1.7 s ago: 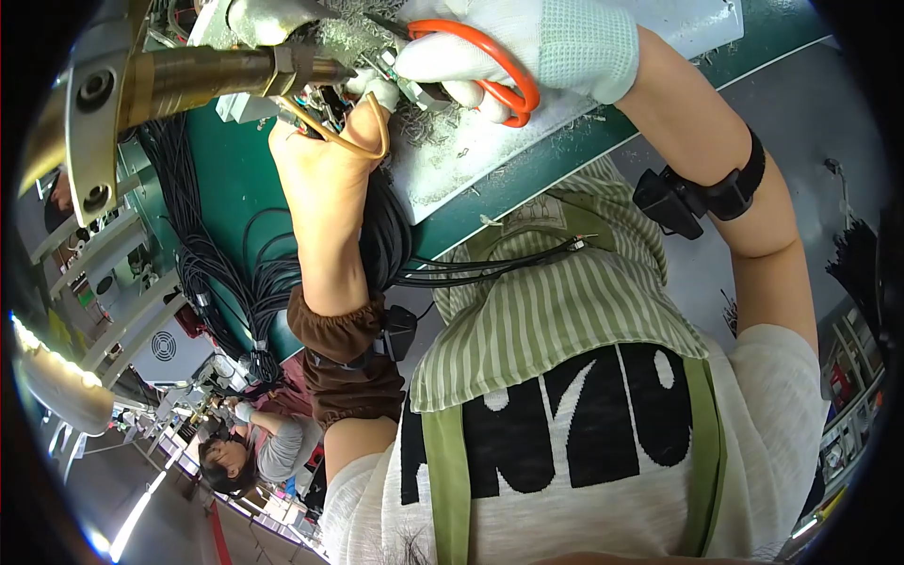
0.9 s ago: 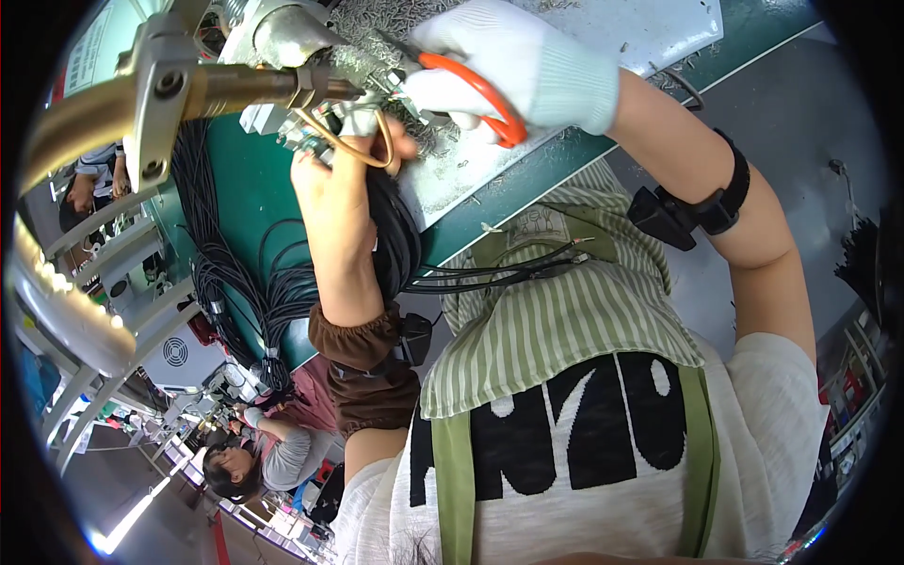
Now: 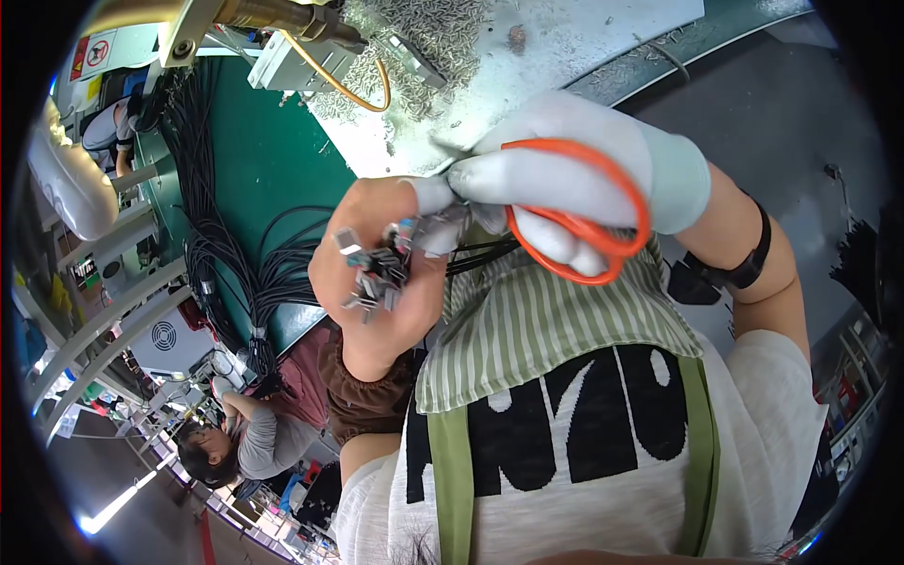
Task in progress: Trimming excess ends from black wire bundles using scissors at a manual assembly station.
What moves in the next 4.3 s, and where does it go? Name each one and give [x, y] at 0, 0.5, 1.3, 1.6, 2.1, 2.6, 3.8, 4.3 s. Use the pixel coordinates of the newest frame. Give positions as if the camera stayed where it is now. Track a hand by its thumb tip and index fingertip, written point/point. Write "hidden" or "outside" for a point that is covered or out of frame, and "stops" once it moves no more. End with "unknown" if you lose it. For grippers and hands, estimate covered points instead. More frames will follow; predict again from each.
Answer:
orange-handled scissors: [537, 145] [521, 186] [520, 210] [521, 214] [565, 136] [450, 24] [504, 34] [503, 139]
bundle of black cables with metal connectors: [381, 266] [368, 216] [389, 226] [380, 215] [410, 245] [382, 182] [363, 195] [364, 234]
left hand: [443, 211]/[416, 178] [442, 198]/[415, 157] [457, 194]/[419, 159] [453, 192]/[412, 160] [404, 146]/[394, 143] [369, 71]/[369, 102] [321, 104]/[334, 124] [438, 198]/[422, 175]
right hand: [472, 180]/[481, 178] [515, 169]/[507, 134] [502, 217]/[520, 204] [506, 197]/[515, 180] [518, 158]/[536, 156] [400, 58]/[444, 67] [397, 66]/[443, 80] [469, 157]/[479, 143]

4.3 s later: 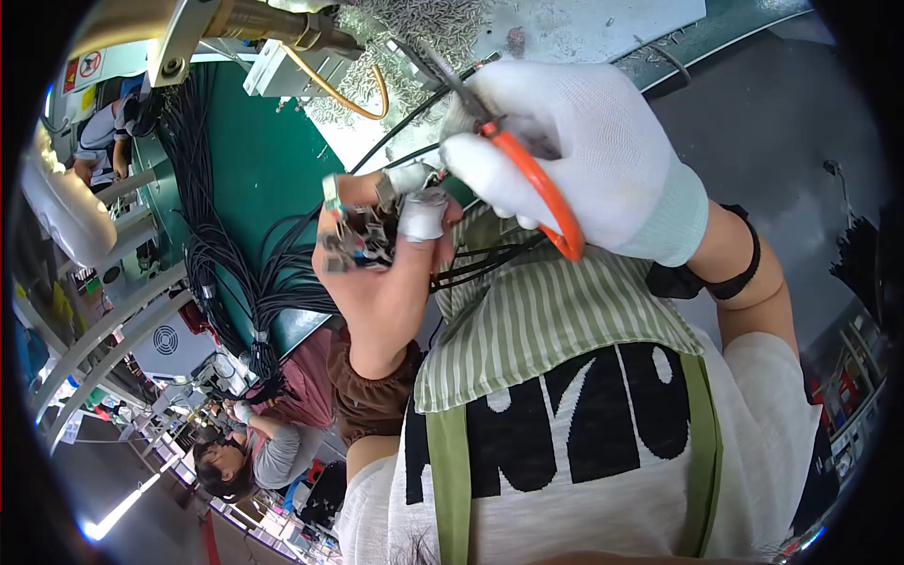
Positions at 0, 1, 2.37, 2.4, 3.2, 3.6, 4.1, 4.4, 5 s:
orange-handled scissors: [500, 137] [521, 186] [525, 194] [524, 196] [433, 31] [430, 36] [450, 38] [568, 73] [488, 142]
bundle of black cables with metal connectors: [364, 236] [376, 202] [397, 180] [397, 176] [370, 191] [375, 201] [366, 192] [301, 207] [357, 248]
left hand: [437, 198]/[420, 175] [449, 194]/[432, 167] [455, 171]/[441, 148] [454, 171]/[441, 148] [365, 84]/[362, 101] [374, 96]/[359, 99] [356, 109]/[362, 104] [346, 195]/[353, 182] [436, 222]/[394, 180]
right hand: [466, 157]/[476, 142] [516, 169]/[496, 136] [511, 191]/[531, 175] [508, 195]/[527, 179] [384, 53]/[428, 72] [390, 62]/[448, 84] [389, 73]/[443, 87] [523, 66]/[546, 42] [447, 168]/[474, 157]

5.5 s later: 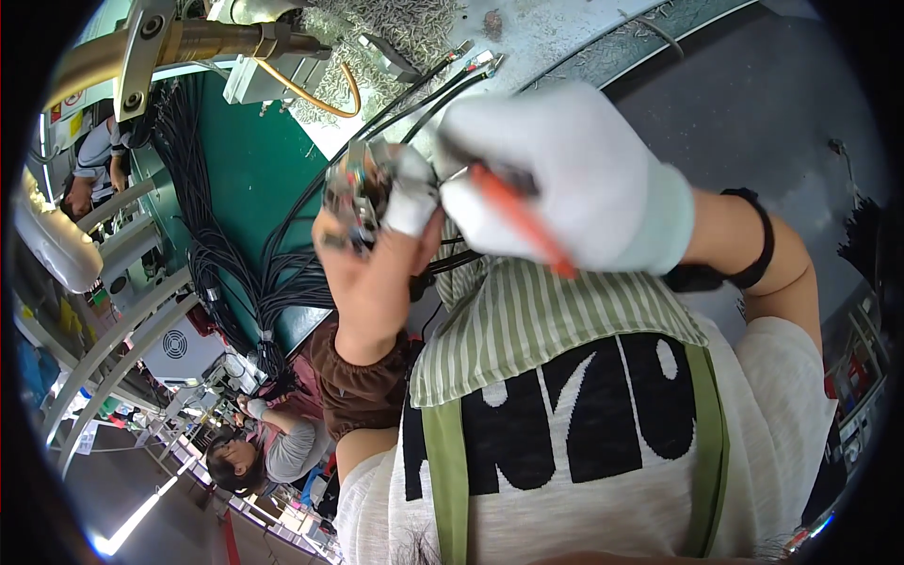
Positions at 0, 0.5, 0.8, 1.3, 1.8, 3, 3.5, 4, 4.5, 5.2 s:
orange-handled scissors: [489, 181] [502, 164] [512, 177] [494, 185] [532, 153] [407, 37] [410, 27] [456, 127] [493, 114] [500, 182]
bundle of black cables with metal connectors: [360, 201] [358, 195] [372, 180] [359, 194] [347, 166] [370, 195] [364, 186] [355, 206] [369, 224] [345, 219]
left hand: [438, 206]/[411, 163] [430, 172]/[394, 139] [442, 167]/[411, 137] [422, 156]/[385, 135] [402, 154]/[392, 153] [361, 99]/[353, 94] [337, 90]/[347, 98] [424, 201]/[425, 177] [439, 208]/[412, 162] [416, 197]/[395, 174]
right hand: [464, 209]/[474, 201] [511, 135]/[499, 114] [532, 132]/[537, 122] [471, 184]/[479, 171] [496, 169]/[507, 147] [373, 65]/[403, 77] [378, 56]/[410, 69] [450, 157]/[440, 122] [458, 150]/[484, 134] [487, 180]/[476, 143]

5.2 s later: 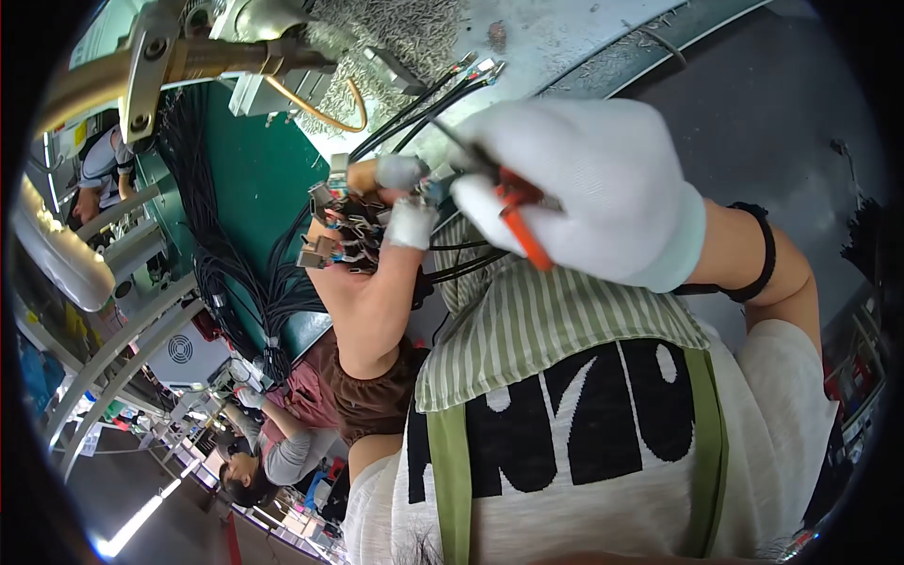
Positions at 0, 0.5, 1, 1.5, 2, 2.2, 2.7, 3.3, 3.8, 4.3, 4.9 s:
orange-handled scissors: [508, 194] [520, 213] [499, 196] [515, 208] [522, 209] [514, 206] [517, 194] [462, 41] [428, 19] [423, 35] [529, 65]
bundle of black cables with metal connectors: [355, 229] [375, 233] [378, 210] [371, 200] [371, 198] [373, 196] [381, 191] [380, 217] [378, 204] [379, 215] [338, 220]
left hand: [425, 208]/[404, 185] [419, 181]/[393, 164] [449, 188]/[417, 166] [441, 182]/[413, 161] [444, 178]/[416, 153] [442, 174]/[421, 158] [449, 172]/[427, 159] [354, 101]/[355, 106] [375, 84]/[363, 95] [369, 111]/[368, 105] [293, 162]/[308, 151]
right hand: [495, 191]/[485, 155] [513, 201]/[508, 183] [497, 166]/[486, 138] [496, 213]/[506, 203] [507, 210]/[502, 187] [502, 203]/[500, 180] [484, 204]/[515, 201] [459, 53]/[494, 82] [377, 46]/[435, 65] [398, 81]/[446, 68] [490, 96]/[506, 96]

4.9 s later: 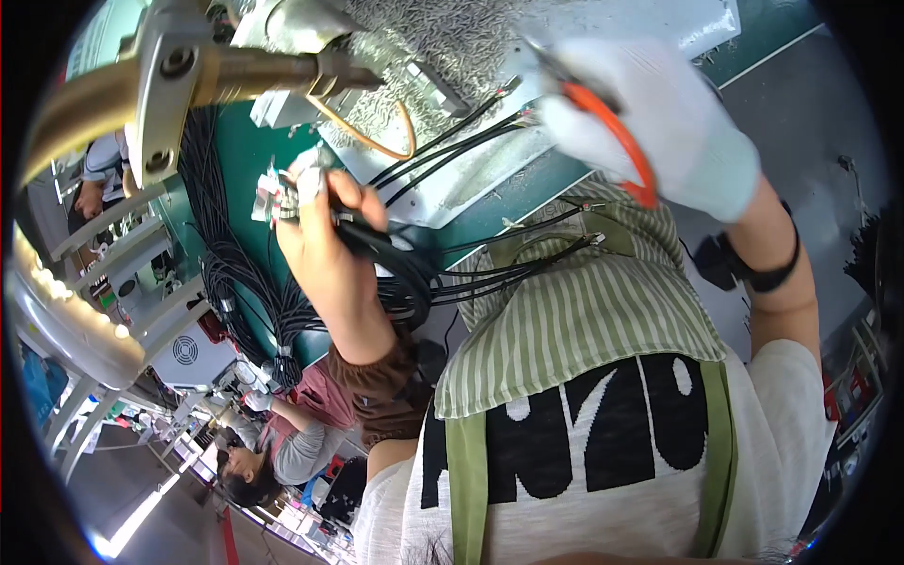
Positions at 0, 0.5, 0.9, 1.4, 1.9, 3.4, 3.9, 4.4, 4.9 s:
orange-handled scissors: [582, 96] [486, 236] [569, 236] [575, 214] [538, 262] [540, 225] [521, 220] [491, 43] [474, 34]
bundle of black cables with metal connectors: [364, 237] [369, 233] [382, 256] [417, 278] [395, 273] [422, 248] [400, 209] [402, 223] [404, 222]
left hand: [317, 174]/[333, 162] [392, 230]/[400, 188] [456, 268]/[456, 227] [474, 250]/[439, 205] [447, 261]/[423, 214] [468, 207]/[448, 180] [469, 196]/[447, 179] [384, 96]/[384, 100] [404, 105]/[392, 112]
right hand: [541, 126]/[554, 125] [465, 254]/[462, 222] [528, 216]/[538, 186] [522, 235]/[564, 283] [515, 288]/[511, 271] [520, 220]/[535, 207] [512, 198]/[528, 186] [475, 71]/[523, 98] [416, 62]/[460, 83]

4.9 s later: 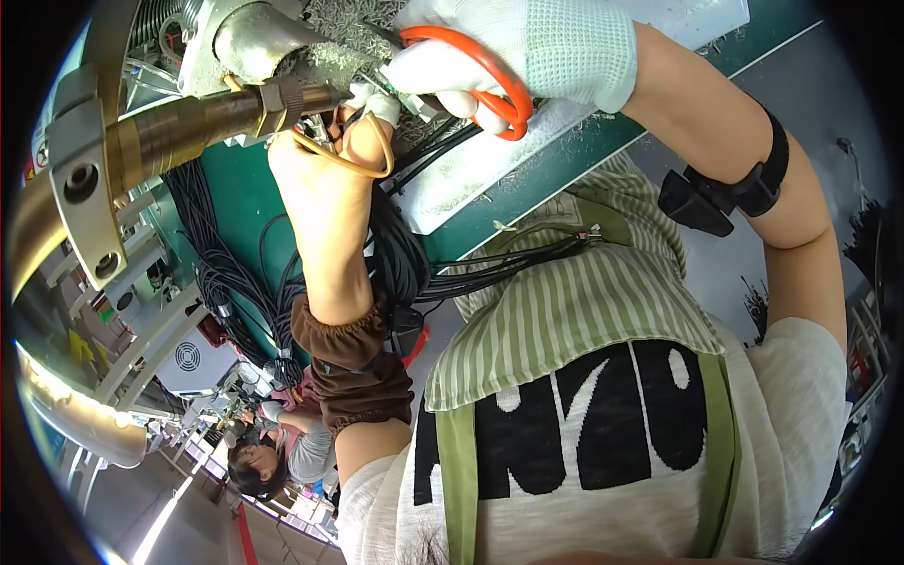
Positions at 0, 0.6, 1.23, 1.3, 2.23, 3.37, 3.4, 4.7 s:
orange-handled scissors: [441, 35] [432, 50] [546, 64] [508, 58] [496, 168] [533, 236] [528, 237] [529, 95]
bundle of black cables with metal connectors: [388, 233] [395, 248] [319, 245] [342, 253] [393, 252] [371, 262] [366, 259] [410, 263]
left hand: [377, 113]/[366, 121] [368, 125]/[358, 117] [351, 231]/[351, 202] [379, 240]/[378, 208] [460, 229]/[438, 181] [439, 245]/[417, 215] [436, 238]/[412, 210] [370, 154]/[371, 171]
right hand: [380, 73]/[431, 89] [397, 110]/[434, 114] [560, 89]/[587, 68] [549, 55]/[580, 52] [485, 207]/[498, 167] [514, 218]/[515, 198] [516, 211]/[517, 190] [517, 141]/[520, 121]

